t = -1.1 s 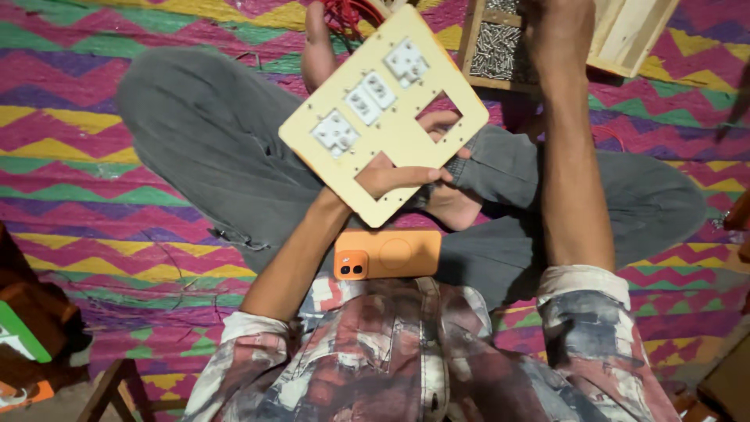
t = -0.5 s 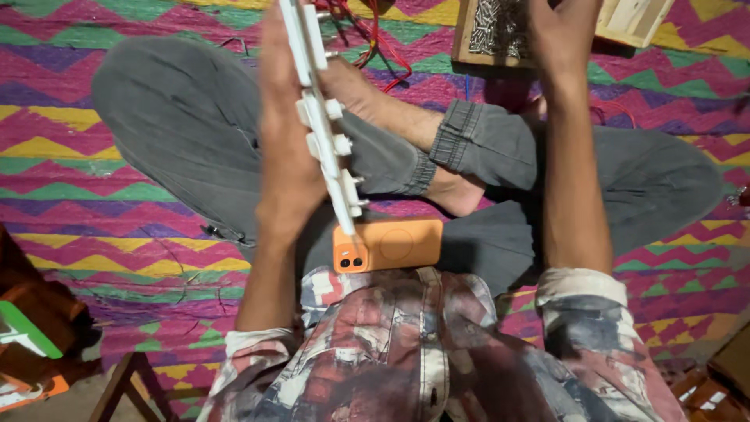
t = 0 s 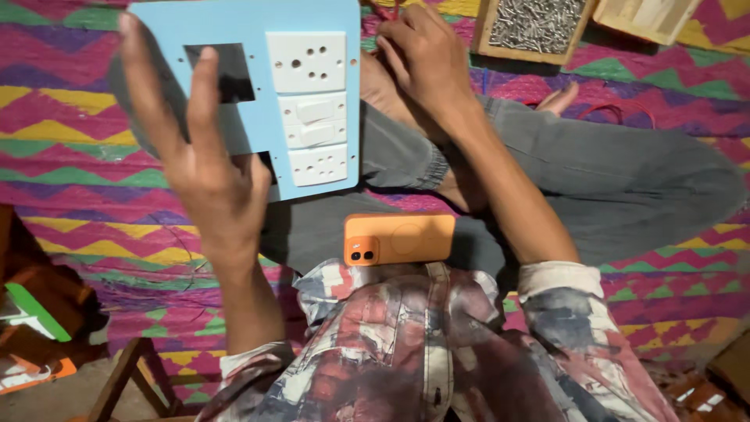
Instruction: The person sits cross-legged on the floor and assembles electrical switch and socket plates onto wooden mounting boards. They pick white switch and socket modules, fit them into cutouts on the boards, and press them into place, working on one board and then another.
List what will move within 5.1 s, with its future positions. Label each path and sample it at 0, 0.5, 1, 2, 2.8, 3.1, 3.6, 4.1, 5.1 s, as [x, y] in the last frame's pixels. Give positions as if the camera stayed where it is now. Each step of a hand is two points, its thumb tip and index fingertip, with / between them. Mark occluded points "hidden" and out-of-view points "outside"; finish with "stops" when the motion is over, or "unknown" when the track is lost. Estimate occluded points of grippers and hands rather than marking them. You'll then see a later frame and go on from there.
blue and cream switchboard plate with white sockets: [252, 100] [300, 82] [306, 77] [310, 70] [309, 70] [309, 70] [311, 87] [380, 111] [449, 141]
left hand: [251, 136]/[208, 57] [242, 111]/[237, 43] [247, 105]/[238, 40] [249, 89]/[248, 47] [255, 88]/[251, 50] [251, 89]/[252, 50] [282, 113]/[265, 35] [418, 169]/[431, 58] [447, 169]/[466, 72]
right hand: [383, 42]/[388, 30] [384, 46]/[387, 38] [381, 40]/[387, 26] [423, 19]/[422, 14] [385, 42]/[388, 30] [373, 35]/[385, 23] [381, 47]/[378, 34] [449, 68]/[444, 52] [490, 89]/[482, 66]

